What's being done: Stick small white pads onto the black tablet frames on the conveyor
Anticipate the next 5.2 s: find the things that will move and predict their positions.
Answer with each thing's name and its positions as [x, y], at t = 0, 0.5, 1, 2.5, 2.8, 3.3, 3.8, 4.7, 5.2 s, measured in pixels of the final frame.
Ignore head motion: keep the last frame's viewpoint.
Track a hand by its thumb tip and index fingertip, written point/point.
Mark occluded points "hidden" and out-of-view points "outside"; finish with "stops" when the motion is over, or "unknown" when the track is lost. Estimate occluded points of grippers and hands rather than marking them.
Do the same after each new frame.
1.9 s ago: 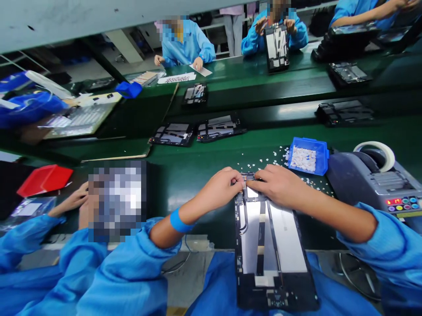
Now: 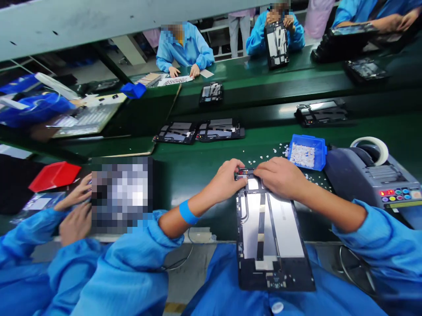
black tablet frame with silver panels: [271, 226] [252, 217] [112, 198] stops
left hand: [242, 181]/[242, 172] [216, 208]/[212, 180] unknown
right hand: [266, 177]/[258, 176] [283, 224]/[275, 193] [273, 189]/[264, 180] [245, 178]/[243, 179] [248, 177]/[247, 181] [302, 156]/[303, 160] [247, 178]/[246, 183] [254, 167]/[257, 176] [249, 169]/[252, 177]

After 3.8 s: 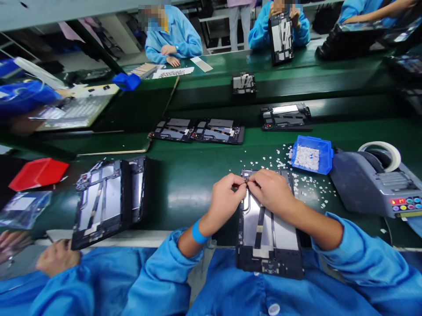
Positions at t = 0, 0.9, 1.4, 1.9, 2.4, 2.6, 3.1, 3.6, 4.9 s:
small piece of tape: hidden hidden hidden hidden hidden hidden [393, 212] [293, 186] hidden
left hand: [242, 186]/[244, 186] [236, 178]/[241, 175] [239, 183]/[245, 174] [236, 184]/[243, 177] [233, 182]/[243, 174] [232, 184]/[245, 178] [243, 179]/[250, 170] [278, 191]/[278, 180] [245, 174]/[246, 177]
right hand: [250, 182]/[249, 186] [258, 170]/[261, 179] [253, 172]/[255, 180] [254, 174]/[249, 175] [273, 185]/[258, 182] [354, 199]/[345, 199] [406, 212]/[399, 217] [298, 190]/[292, 193] [262, 178]/[254, 175]

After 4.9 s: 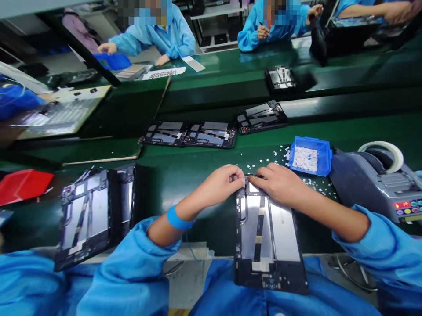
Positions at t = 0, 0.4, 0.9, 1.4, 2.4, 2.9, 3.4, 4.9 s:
black tablet frame with silver panels: [269, 232] [269, 232] [269, 232] [269, 232] [267, 230] [100, 200] [76, 219] [76, 219]
black tablet frame with silver panels: [262, 117] [262, 117] [262, 117] [262, 117] [262, 117] [257, 113] hidden [276, 244]
left hand: [241, 181]/[243, 184] [246, 180]/[246, 184] [244, 178]/[246, 181] [246, 180]/[245, 173] [238, 216]/[239, 194] [91, 192]/[81, 182] [80, 195]/[71, 182] [239, 197]/[244, 189]
right hand: [261, 183]/[252, 180] [260, 183]/[252, 180] [261, 183]/[252, 180] [260, 183]/[252, 181] [296, 212]/[289, 201] [265, 112]/[266, 114] unknown

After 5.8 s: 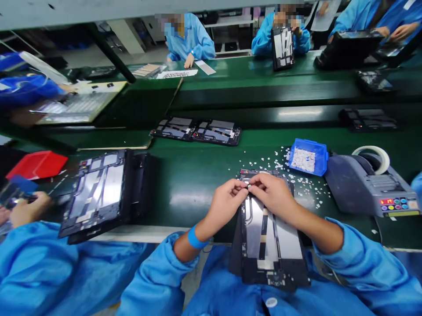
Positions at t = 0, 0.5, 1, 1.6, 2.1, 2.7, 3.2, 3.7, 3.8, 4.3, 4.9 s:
left hand: [246, 191]/[247, 189] [247, 197]/[246, 197] [245, 195]/[243, 196] [243, 190]/[240, 190] [242, 193]/[243, 195] [238, 188]/[237, 192] [250, 188]/[251, 186] [247, 188]/[244, 184] [247, 189]/[245, 185] [247, 188]/[244, 183] [236, 188]/[241, 182]
right hand: [251, 187]/[249, 187] [249, 192]/[246, 192] [260, 184]/[257, 189] [249, 191]/[249, 193] [254, 191]/[253, 196] [292, 174]/[288, 177] [264, 177]/[257, 178] [254, 190]/[254, 193] [256, 190]/[256, 194] [302, 168]/[303, 173] [255, 179]/[256, 187]

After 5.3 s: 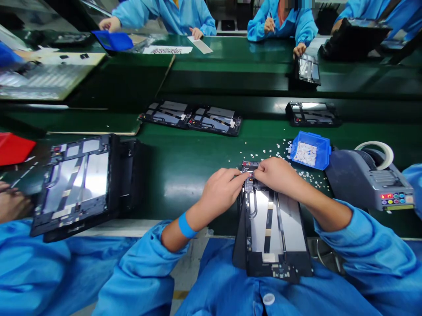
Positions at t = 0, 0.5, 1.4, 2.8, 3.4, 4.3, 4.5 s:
left hand: [242, 183]/[248, 176] [240, 182]/[250, 177] [240, 184]/[250, 177] [249, 174]/[248, 178] [246, 187]/[247, 189] [252, 172]/[254, 177] [251, 172]/[254, 176]
right hand: [258, 172]/[262, 181] [260, 174]/[258, 178] [357, 201]/[345, 194] [277, 179]/[268, 179] [265, 179]/[257, 175] [267, 176]/[259, 175] [268, 176]/[258, 175]

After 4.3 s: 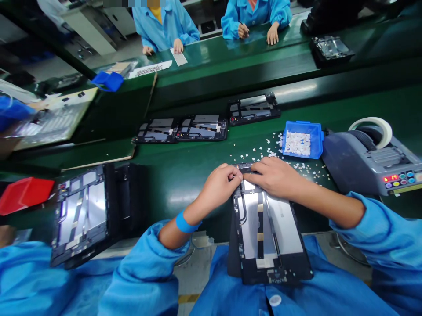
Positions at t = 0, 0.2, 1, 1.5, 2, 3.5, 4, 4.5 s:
black tablet frame with silver panels: [270, 225] [270, 225] [270, 225] [270, 225] [270, 225] [76, 215] [69, 217] [69, 217]
black tablet frame with silver panels: [254, 108] [254, 108] [254, 108] [254, 108] [254, 108] hidden [278, 139] [252, 236]
left hand: [238, 177]/[240, 182] [237, 177]/[241, 181] [238, 176]/[240, 180] [238, 178]/[236, 173] [239, 177]/[239, 171] [50, 216]/[52, 211] [154, 242]/[157, 208] [231, 205]/[241, 186]

